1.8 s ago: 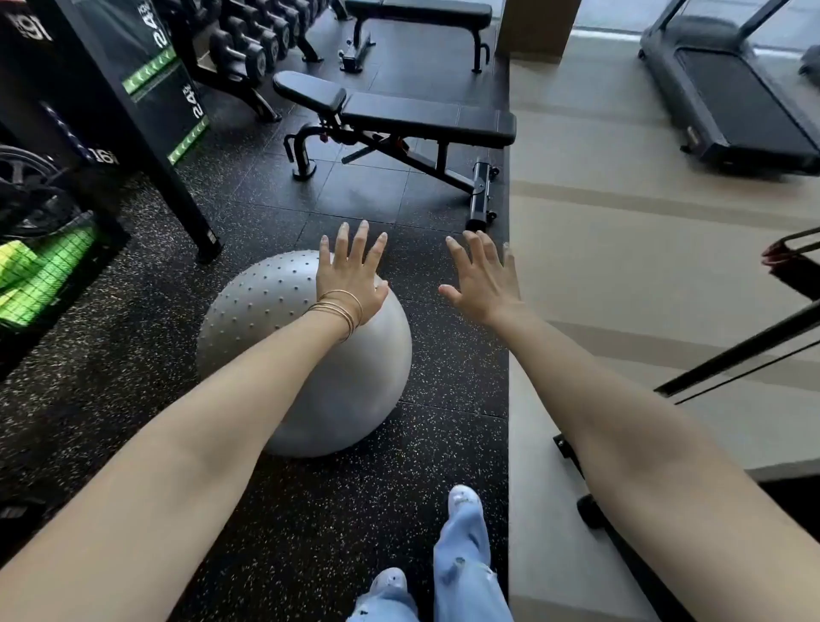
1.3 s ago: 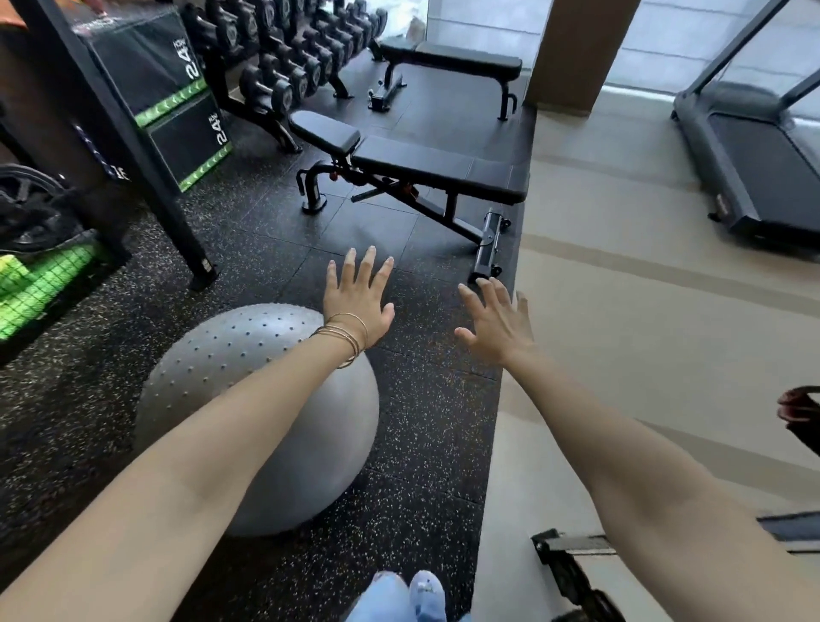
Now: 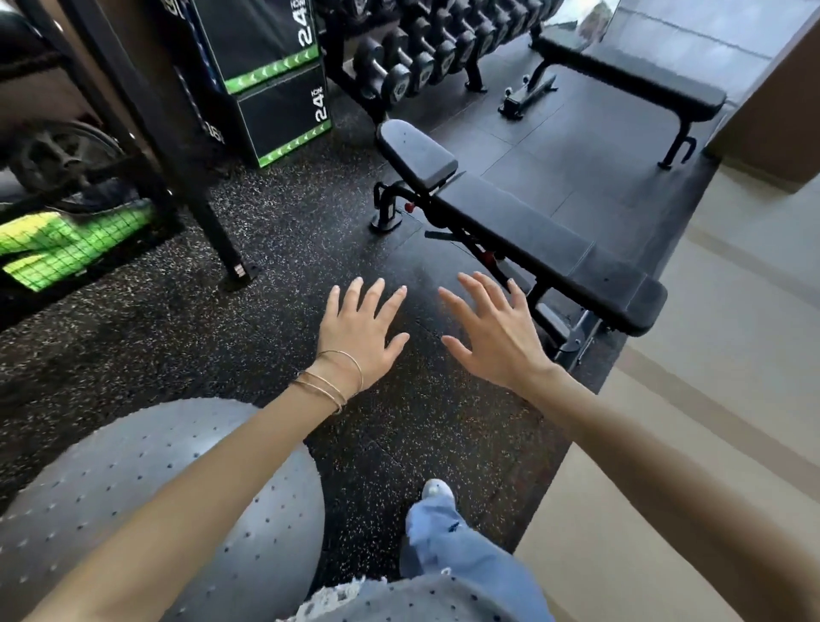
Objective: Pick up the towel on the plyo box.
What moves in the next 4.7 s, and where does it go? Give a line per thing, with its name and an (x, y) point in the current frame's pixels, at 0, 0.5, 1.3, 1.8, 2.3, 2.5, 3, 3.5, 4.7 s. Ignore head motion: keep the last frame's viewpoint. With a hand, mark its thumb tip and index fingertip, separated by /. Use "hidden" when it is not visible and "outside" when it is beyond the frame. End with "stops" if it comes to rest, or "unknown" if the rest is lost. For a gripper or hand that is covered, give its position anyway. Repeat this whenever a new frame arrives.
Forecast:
left hand: (407, 328)/(402, 278) (398, 210)/(388, 175) (352, 79)/(344, 54) (318, 24)/(308, 6) outside outside outside outside outside
right hand: (442, 336)/(444, 287) (440, 211)/(434, 177) (379, 91)/(370, 68) (345, 36)/(334, 18) outside outside outside outside outside

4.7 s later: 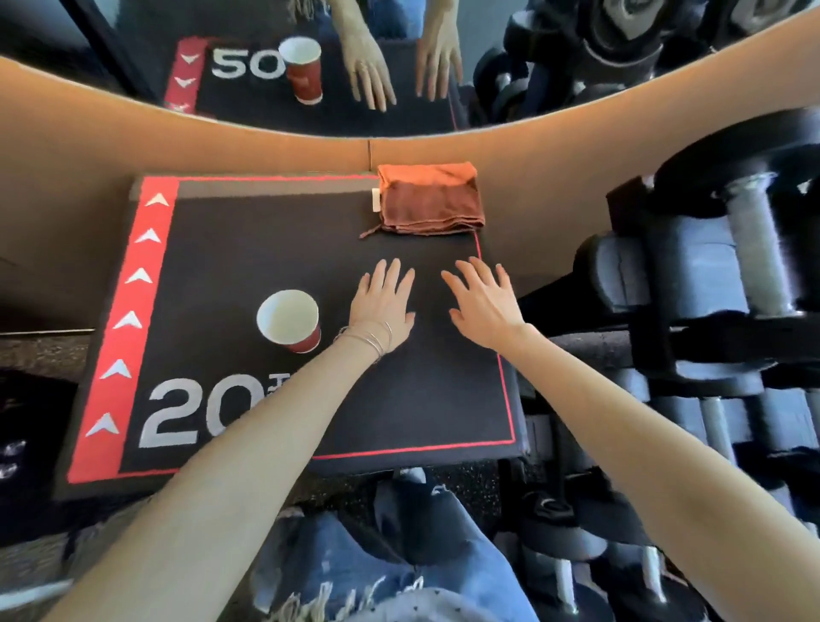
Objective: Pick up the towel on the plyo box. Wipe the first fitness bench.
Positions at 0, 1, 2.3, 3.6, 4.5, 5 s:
reddish-brown towel: (429, 199) (432, 217) (399, 413) outside outside outside
left hand: (412, 309)/(408, 265) (408, 248)/(414, 233) (335, 451)/(348, 399) (257, 616)/(320, 612) outside outside
right hand: (453, 308)/(448, 266) (458, 255)/(445, 232) (363, 426)/(372, 380) outside outside outside

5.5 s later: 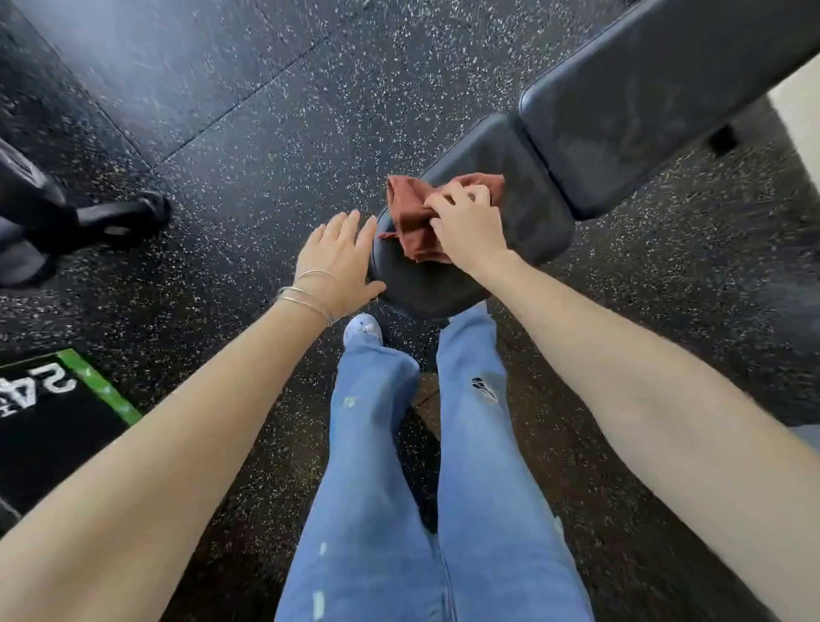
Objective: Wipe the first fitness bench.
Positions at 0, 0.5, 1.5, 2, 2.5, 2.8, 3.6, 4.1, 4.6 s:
reddish-brown towel: (438, 215) (448, 181) (493, 133) (452, 209) (411, 276) (406, 266) (472, 254) (522, 238) (523, 222)
left hand: (384, 279)/(369, 208) (395, 281)/(383, 205) (399, 278)/(386, 202) (377, 267)/(378, 206) (444, 196)/(438, 155) (408, 228)/(443, 162) (416, 231)/(435, 177) (448, 241)/(439, 170) (476, 217)/(458, 147)
right hand: (434, 219)/(431, 202) (431, 171)/(440, 153) (480, 114)/(493, 113) (428, 214)/(442, 201) (378, 285)/(385, 266) (369, 270)/(375, 250) (463, 258)/(464, 242) (514, 215)/(529, 211) (508, 210)/(515, 197)

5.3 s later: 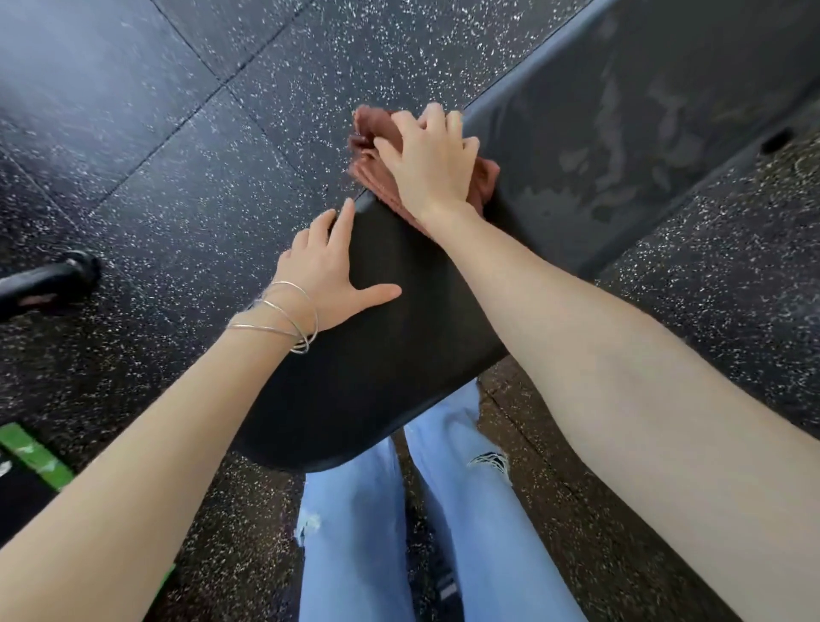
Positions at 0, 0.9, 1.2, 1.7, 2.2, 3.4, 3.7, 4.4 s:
reddish-brown towel: (420, 171) (525, 234) (480, 104) (542, 175) (553, 240) (623, 172) outside (627, 44)
left hand: (395, 287)/(348, 194) (435, 243)/(394, 159) (453, 202)/(408, 135) (458, 190)/(410, 137) (481, 173)/(434, 115) (514, 178)/(479, 91) (521, 167)/(481, 78) (537, 144)/(489, 67)
right hand: (380, 140)/(396, 131) (499, 227)/(511, 215) (443, 94)/(457, 79) (517, 194)/(506, 174) (516, 247)/(519, 226) (593, 162)/(605, 142) outside (589, 27)/(600, 6)

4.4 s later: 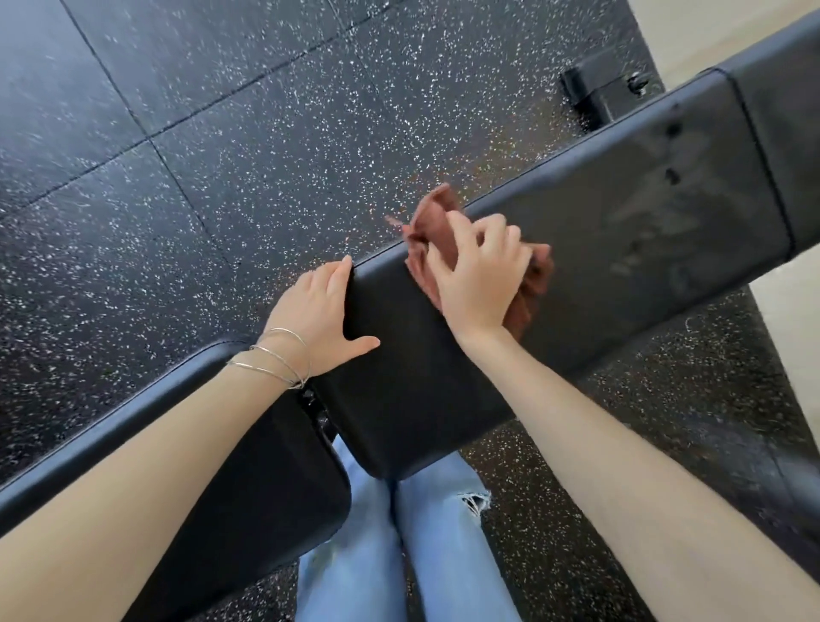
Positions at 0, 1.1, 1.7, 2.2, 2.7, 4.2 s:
reddish-brown towel: (471, 267) (676, 266) (694, 216) (676, 138) (692, 135) (756, 225)
left hand: (378, 338)/(345, 251) (540, 247)/(505, 163) (558, 236)/(519, 157) (526, 253)/(479, 182) (515, 258)/(465, 189) (664, 153)/(615, 101)
right hand: (437, 245)/(453, 225) (669, 247)/(692, 238) (678, 185)/(697, 174) (660, 92)/(672, 85) (670, 94)/(687, 87) (733, 201)/(742, 189)

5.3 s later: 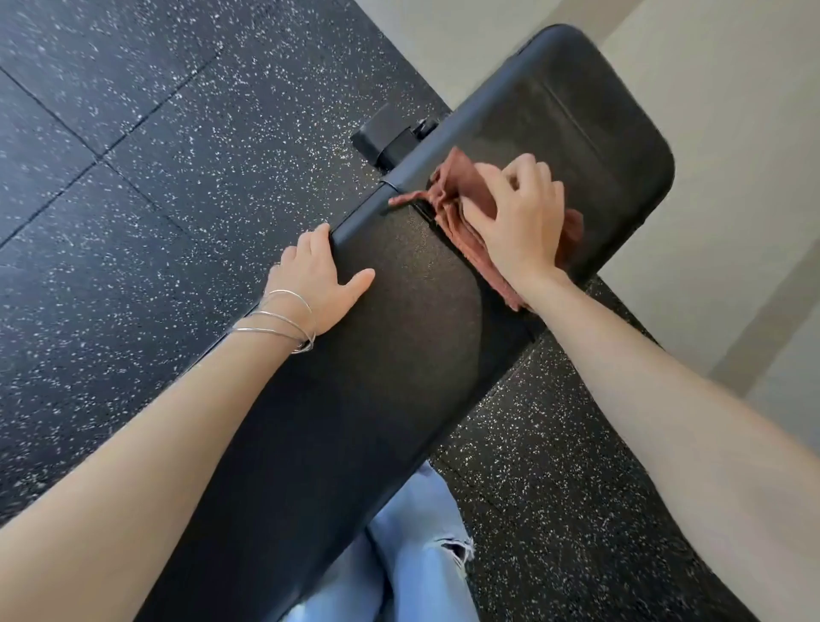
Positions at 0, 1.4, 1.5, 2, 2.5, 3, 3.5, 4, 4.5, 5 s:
reddish-brown towel: (492, 226) (471, 140) (431, 184) (497, 220) (509, 244) (563, 230) (640, 190) (602, 127) (628, 151) (528, 56)
left hand: (369, 269)/(320, 221) (393, 167)/(346, 173) (371, 168)/(339, 177) (409, 232)/(362, 183) (400, 213)/(357, 185) (457, 214)/(407, 139) (462, 205)/(416, 131) (513, 142)/(456, 87) (514, 140)/(458, 89) (521, 136)/(460, 87)
right hand: (469, 190)/(482, 171) (428, 108)/(445, 98) (382, 166)/(401, 154) (457, 209)/(465, 190) (476, 235)/(484, 214) (546, 201)/(564, 197) (643, 147)/(661, 150) (589, 77)/(603, 72) (601, 131)/(613, 116) (482, 29)/(488, 12)

